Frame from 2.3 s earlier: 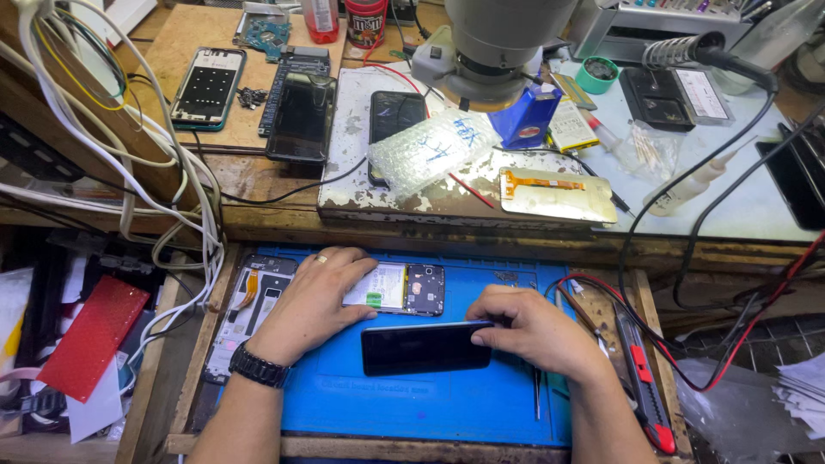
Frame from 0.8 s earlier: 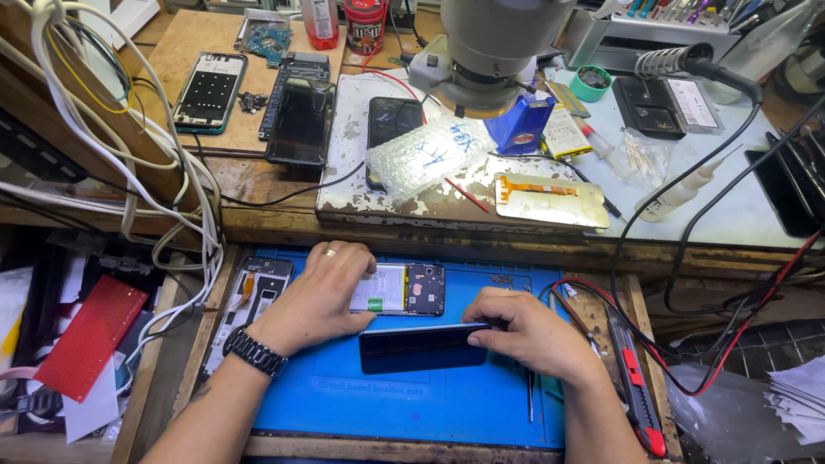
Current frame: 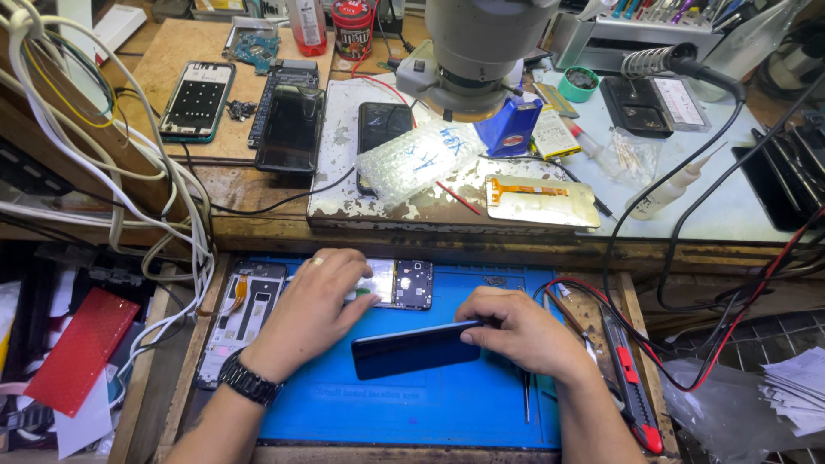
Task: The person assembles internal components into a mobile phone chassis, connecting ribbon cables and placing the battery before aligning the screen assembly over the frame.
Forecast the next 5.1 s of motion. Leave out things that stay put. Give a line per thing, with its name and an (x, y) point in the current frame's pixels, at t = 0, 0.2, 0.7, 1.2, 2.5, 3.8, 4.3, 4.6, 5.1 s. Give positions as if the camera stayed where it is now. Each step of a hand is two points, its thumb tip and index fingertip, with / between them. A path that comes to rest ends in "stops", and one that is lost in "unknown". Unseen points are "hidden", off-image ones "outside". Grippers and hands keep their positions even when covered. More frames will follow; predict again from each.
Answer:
black phone screen assembly with metal backing: (418, 351) (420, 329) (425, 336) (417, 256) (385, 278) (418, 301) stops
left hand: (376, 297)/(368, 272) (405, 328)/(406, 295) (403, 340)/(406, 323) (385, 281)/(363, 232) (417, 295)/(354, 226) (443, 310)/(408, 243) (451, 330)/(406, 246) (441, 337)/(406, 251) (438, 341)/(413, 260)
right hand: (466, 340)/(462, 327) (467, 324)/(464, 312) (472, 342)/(464, 331) (471, 299)/(464, 284) (419, 330)/(400, 321) (453, 293)/(451, 249) (470, 290)/(456, 269) (471, 298)/(454, 277) (468, 302)/(449, 283)

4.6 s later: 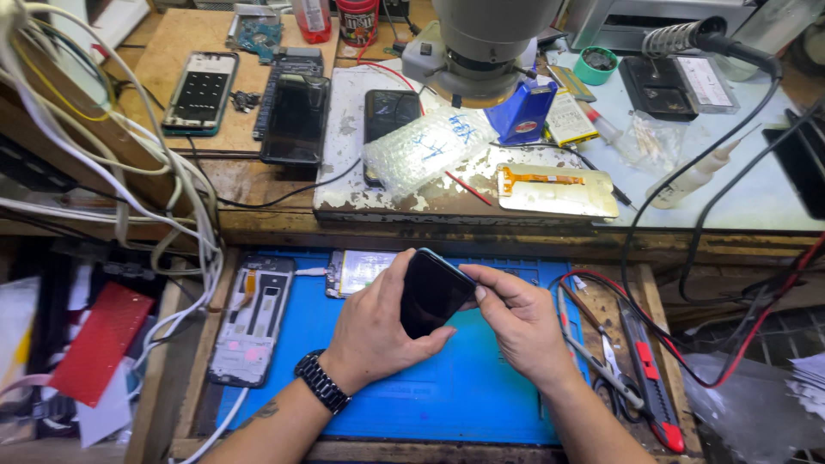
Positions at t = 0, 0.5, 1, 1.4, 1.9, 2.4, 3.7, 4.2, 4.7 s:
black phone screen assembly with metal backing: (433, 295) (431, 297) (432, 307) (440, 316) (411, 265) (385, 286) (400, 295) stops
left hand: (449, 333)/(411, 247) (445, 337)/(418, 256) (440, 344)/(424, 265) (440, 349)/(434, 259) (405, 282)/(359, 222) (379, 263)/(346, 241) (408, 296)/(359, 228) (417, 302)/(364, 224) (416, 307)/(370, 223)
right hand: (479, 293)/(461, 272) (476, 298)/(456, 279) (473, 310)/(449, 282) (479, 323)/(450, 278) (480, 304)/(478, 265) (450, 326)/(442, 301) (446, 332)/(425, 287) (444, 341)/(420, 298) (447, 342)/(423, 297)

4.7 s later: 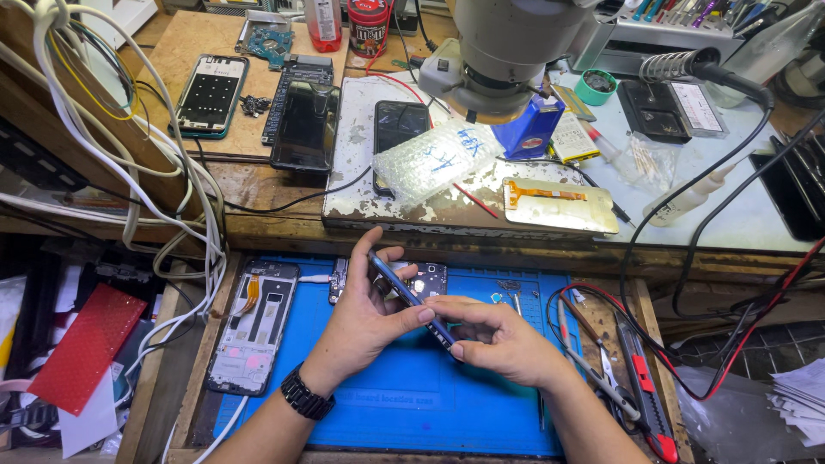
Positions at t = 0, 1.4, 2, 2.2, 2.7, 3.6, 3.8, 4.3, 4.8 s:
black phone screen assembly with metal backing: (414, 305) (408, 314) (398, 310) (394, 312) (371, 301) (356, 324) (356, 325) (351, 327) (349, 329)
blue phone back cover: hidden (418, 298) (420, 294) (421, 300) (425, 305) (413, 298) (407, 294) (396, 286) (396, 286)
left hand: (426, 314)/(381, 229) (422, 318)/(381, 227) (412, 296)/(363, 238) (409, 295)/(358, 240) (384, 282)/(351, 229) (376, 295)/(370, 245) (377, 299)/(374, 251) (374, 301)/(374, 258) (373, 301)/(375, 264)
right hand: (455, 352)/(430, 306) (456, 347)/(431, 302) (451, 328)/(424, 311) (448, 325)/(422, 304) (468, 310)/(444, 291) (463, 293)/(461, 272) (460, 295)/(457, 274) (409, 351)/(401, 330) (393, 376)/(392, 364)

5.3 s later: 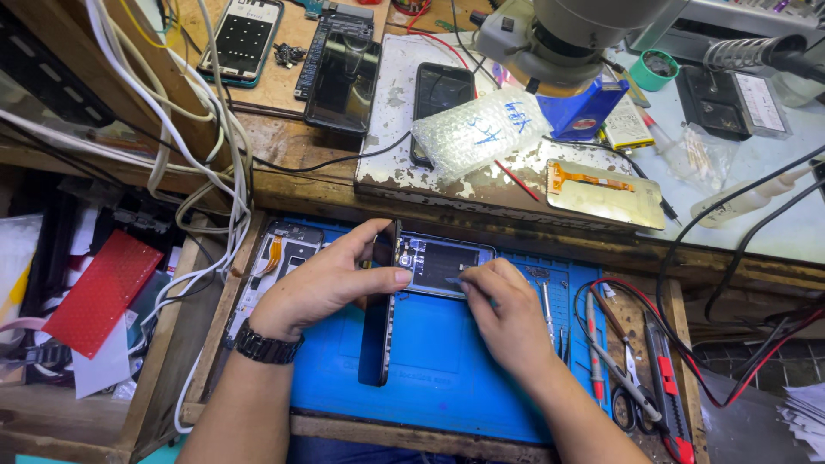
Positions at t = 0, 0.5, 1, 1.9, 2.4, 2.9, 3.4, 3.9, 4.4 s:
black phone screen assembly with metal backing: (379, 305) (383, 305) (385, 301) (376, 286) (371, 280) (373, 280) (374, 281) (366, 284) (383, 284)
left hand: (406, 277)/(403, 231) (401, 274)/(404, 230) (403, 272)/(404, 228) (384, 259)/(387, 210) (374, 250)/(377, 202) (376, 251)/(377, 201) (381, 254)/(383, 203) (372, 255)/(381, 204) (393, 259)/(385, 203)
right hand: (464, 287)/(464, 277) (400, 326)/(400, 291) (435, 280)/(432, 273) (433, 301)/(433, 291) (416, 316)/(401, 298) (409, 309)/(400, 295) (439, 274)/(443, 267) (444, 273)/(445, 265) (397, 313)/(387, 284)

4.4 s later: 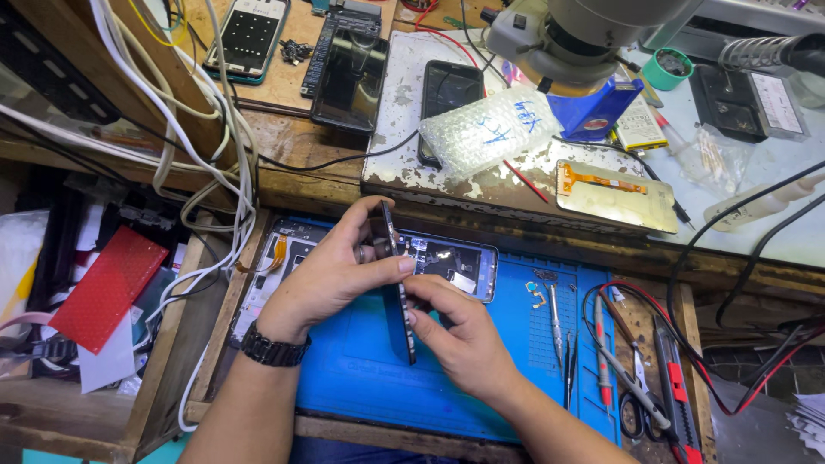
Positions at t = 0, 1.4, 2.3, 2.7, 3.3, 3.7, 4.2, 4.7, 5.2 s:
black phone screen assembly with metal backing: (394, 286) (407, 297) (370, 328) (372, 335) (371, 335) (367, 339) (372, 342) stops
left hand: (406, 262)/(398, 205) (420, 294)/(369, 238) (370, 333)/(328, 296) (365, 340)/(327, 304) (365, 344)/(326, 303) (363, 347)/(326, 305) (367, 355)/(330, 306) (369, 358)/(332, 307) (373, 358)/(334, 303)
right hand: (408, 316)/(398, 287) (454, 269)/(457, 263) (399, 335)/(386, 332) (398, 331)/(391, 329) (413, 303)/(405, 292) (380, 332)/(371, 326) (396, 321)/(386, 303) (393, 324)/(391, 319) (437, 267)/(438, 252)

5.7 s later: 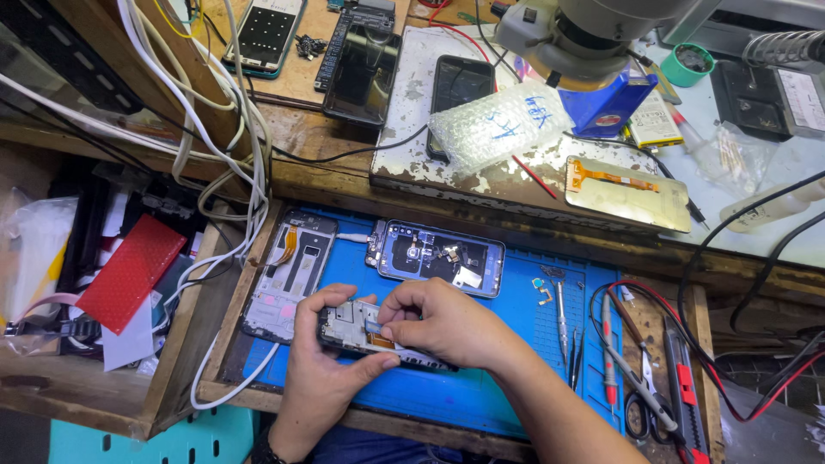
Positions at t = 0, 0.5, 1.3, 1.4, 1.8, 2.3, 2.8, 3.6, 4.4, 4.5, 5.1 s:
black phone screen assembly with metal backing: (384, 338) (381, 329) (412, 305) (414, 307) (418, 332) (413, 339) (393, 335) (426, 344) stops
left hand: (393, 360)/(346, 297) (380, 341)/(339, 289) (368, 314)/(371, 297) (366, 313)/(375, 305) (358, 341)/(370, 311) (353, 363)/(368, 324) (360, 381)/(372, 329) (409, 353)/(403, 353) (404, 360)/(401, 358) (407, 357)/(406, 354) (410, 354)/(406, 353)
right hand: (383, 334)/(382, 329) (442, 263)/(446, 257) (465, 305)/(452, 292) (468, 306)/(455, 294) (473, 356)/(457, 335) (446, 345)/(440, 329) (402, 322)/(409, 318) (462, 274)/(470, 272) (479, 264)/(481, 256) (469, 265)/(469, 249) (502, 259)/(504, 254)

